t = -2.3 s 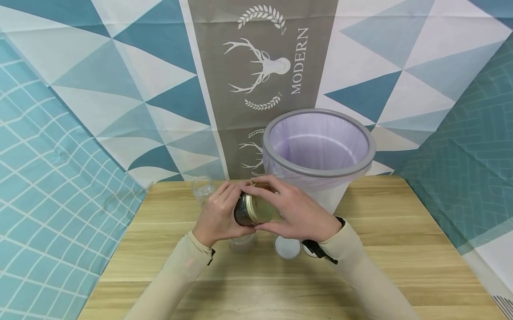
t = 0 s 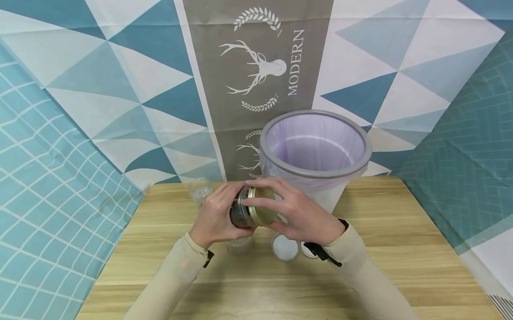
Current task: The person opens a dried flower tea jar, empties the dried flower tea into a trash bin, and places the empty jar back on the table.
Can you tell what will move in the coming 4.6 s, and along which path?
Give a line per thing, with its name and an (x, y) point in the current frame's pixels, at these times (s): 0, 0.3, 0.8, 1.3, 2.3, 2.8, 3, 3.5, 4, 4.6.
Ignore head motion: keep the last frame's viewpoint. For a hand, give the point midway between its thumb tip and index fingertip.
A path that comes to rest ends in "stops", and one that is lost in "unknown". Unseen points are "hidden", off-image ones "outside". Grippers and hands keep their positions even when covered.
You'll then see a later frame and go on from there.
clear plastic tea jar: (240, 210) (243, 208) (247, 206) (245, 205) (242, 202) (241, 202) (241, 203) (241, 203) (241, 202) (236, 180)
gold jar lid: (262, 205) (266, 204) (290, 203) (340, 189) (390, 188) (369, 202) (363, 209) (359, 219) stops
left hand: (247, 208) (247, 207) (246, 207) (242, 206) (239, 203) (239, 202) (239, 202) (239, 203) (239, 203) (234, 178)
right hand: (252, 213) (253, 213) (280, 203) (336, 192) (384, 189) (363, 198) (356, 205) (351, 217) (353, 223) (381, 167)

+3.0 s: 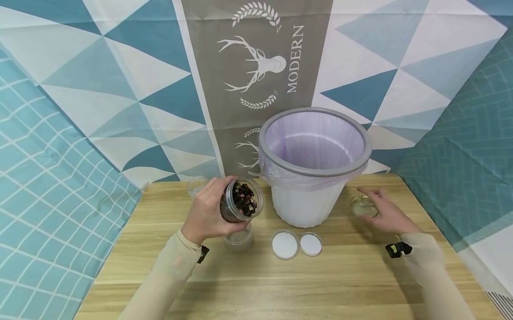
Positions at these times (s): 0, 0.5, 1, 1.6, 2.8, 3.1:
clear plastic tea jar: (240, 202) (240, 202) (240, 201) (235, 178) (268, 84) (279, 86)
gold jar lid: (363, 207) (359, 217) stops
left hand: (238, 201) (238, 202) (239, 202) (234, 177) (265, 84) (278, 85)
right hand: (356, 203) (350, 215) (352, 221) (381, 165) (330, 171) (330, 171)

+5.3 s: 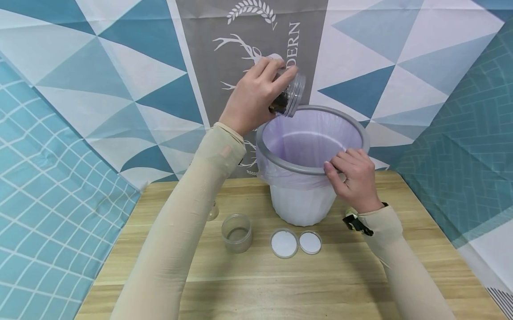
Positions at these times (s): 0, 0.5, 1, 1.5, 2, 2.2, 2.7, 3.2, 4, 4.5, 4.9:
clear plastic tea jar: (287, 92) (289, 93) (288, 93) (291, 93) (294, 96) (294, 96) (295, 98) (274, 103) (253, 149) (232, 158) (227, 169)
left hand: (281, 85) (284, 83) (283, 84) (285, 80) (295, 78) (296, 79) (295, 80) (271, 98) (250, 149) (226, 156) (221, 168)
right hand: (328, 169) (328, 169) (329, 169) (328, 169) (328, 169) (328, 169) (328, 169) (318, 156) (251, 150) (229, 158) (222, 170)

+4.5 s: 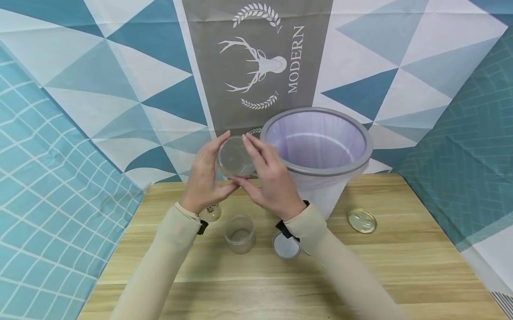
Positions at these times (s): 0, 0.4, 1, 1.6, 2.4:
clear plastic tea jar: (236, 158) (231, 169) (233, 184) (236, 194) (239, 200)
left hand: (231, 156) (225, 169) (227, 185) (232, 196) (234, 201)
right hand: (233, 158) (227, 171) (228, 183) (231, 193) (234, 199)

